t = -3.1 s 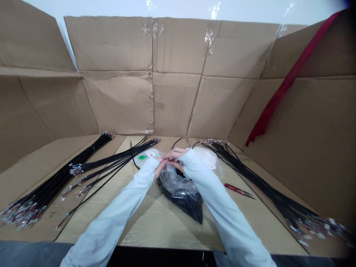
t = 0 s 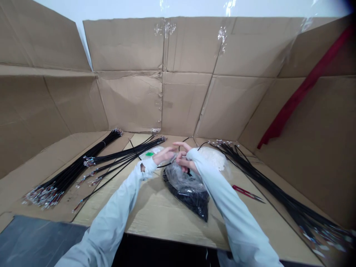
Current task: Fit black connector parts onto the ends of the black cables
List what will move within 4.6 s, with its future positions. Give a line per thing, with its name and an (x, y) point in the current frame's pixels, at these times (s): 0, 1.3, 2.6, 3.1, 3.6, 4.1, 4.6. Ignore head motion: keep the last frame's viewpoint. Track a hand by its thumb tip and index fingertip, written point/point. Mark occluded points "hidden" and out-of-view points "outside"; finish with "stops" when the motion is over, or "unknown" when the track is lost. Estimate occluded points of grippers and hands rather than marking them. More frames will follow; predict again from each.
black cable with bare wire terminals: (158, 167) (149, 159) (161, 145) (159, 145) (156, 147) (160, 145) (155, 142)
right hand: (174, 161)/(173, 144) (176, 160)/(186, 128) unknown

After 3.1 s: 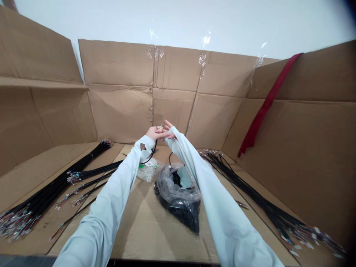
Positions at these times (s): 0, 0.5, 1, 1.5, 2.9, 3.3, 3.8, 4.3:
left hand: (171, 136)/(157, 133) (171, 139)/(154, 134) (169, 140)/(162, 143) (168, 159)/(146, 163) (165, 162)/(144, 170) (165, 164)/(144, 171) (167, 161)/(145, 166) (168, 162)/(145, 163)
right hand: (166, 135)/(164, 121) (168, 126)/(170, 117) (182, 108)/(176, 112) (169, 160)/(167, 162) (172, 163)/(166, 161) (172, 164)/(167, 162) (172, 164)/(166, 164) (171, 162)/(170, 167)

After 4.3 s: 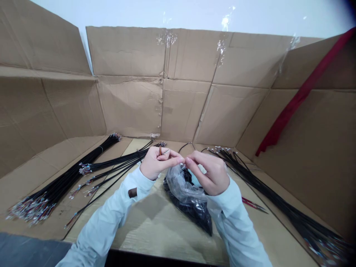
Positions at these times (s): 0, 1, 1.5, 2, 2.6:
left hand: (184, 160)/(158, 160) (185, 158)/(160, 161) (189, 160)/(162, 162) (189, 163)/(163, 167) (189, 163)/(162, 167)
right hand: (187, 160)/(185, 165) (187, 153)/(192, 167) (189, 147)/(187, 165) (194, 148)/(188, 166) (192, 155)/(191, 168)

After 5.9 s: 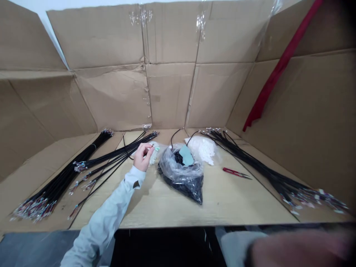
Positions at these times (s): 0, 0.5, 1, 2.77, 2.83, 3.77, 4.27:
black cable with bare wire terminals: (130, 156) (132, 159) (135, 163) (139, 159) (136, 158) (133, 165) (134, 164)
clear bag of black connector parts: (181, 174) (181, 174) (181, 174) (180, 168) (178, 165) (180, 176) (185, 177)
left hand: (152, 149)/(152, 149) (155, 153)/(155, 152) (155, 151)/(157, 154) (166, 177)/(160, 173) (163, 176)/(160, 175) (163, 174)/(158, 170) (158, 158)/(162, 159)

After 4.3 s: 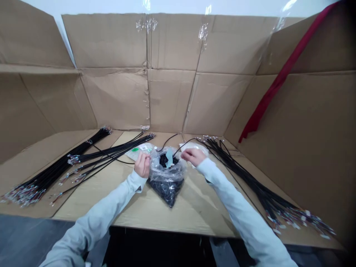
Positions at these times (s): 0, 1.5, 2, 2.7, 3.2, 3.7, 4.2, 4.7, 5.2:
black cable with bare wire terminals: (122, 162) (125, 171) (130, 167) (129, 168) (130, 167) (128, 163) (131, 154) stops
black cable with pale blue tag: (170, 156) (167, 154) (167, 153) (172, 150) (173, 146) (174, 146) (172, 145) (174, 143) (174, 142)
left hand: (146, 158)/(151, 160) (165, 157)/(167, 161) (172, 158)/(163, 157) (169, 151)/(169, 149) (174, 156)/(174, 151) (167, 139)/(170, 136) (174, 147)/(173, 141) (177, 141)/(173, 135) (177, 137)/(172, 132)
right hand: (184, 153)/(183, 159) (169, 153)/(174, 158) (167, 144)/(170, 149) (175, 141)/(176, 142) (178, 137)/(178, 138) (179, 137)/(179, 138) (179, 134)/(179, 135) (174, 147)/(182, 135) (181, 140)/(184, 135)

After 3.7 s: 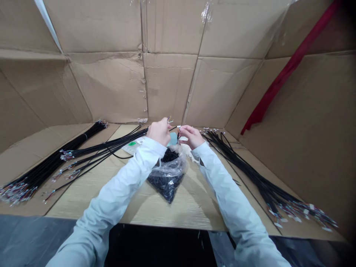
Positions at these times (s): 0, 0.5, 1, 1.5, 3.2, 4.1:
black cable with bare wire terminals: (123, 158) (127, 148) (129, 147) (128, 147) (129, 147) hidden
left hand: (165, 132)/(169, 128) (173, 140)/(172, 134) (177, 134)/(172, 127) (176, 129)/(171, 124) (179, 129)/(171, 123) unknown
right hand: (179, 129)/(179, 130) (179, 126)/(179, 128) (173, 141)/(182, 127) (180, 133)/(184, 127) (179, 131)/(177, 132) (177, 134)/(180, 134)

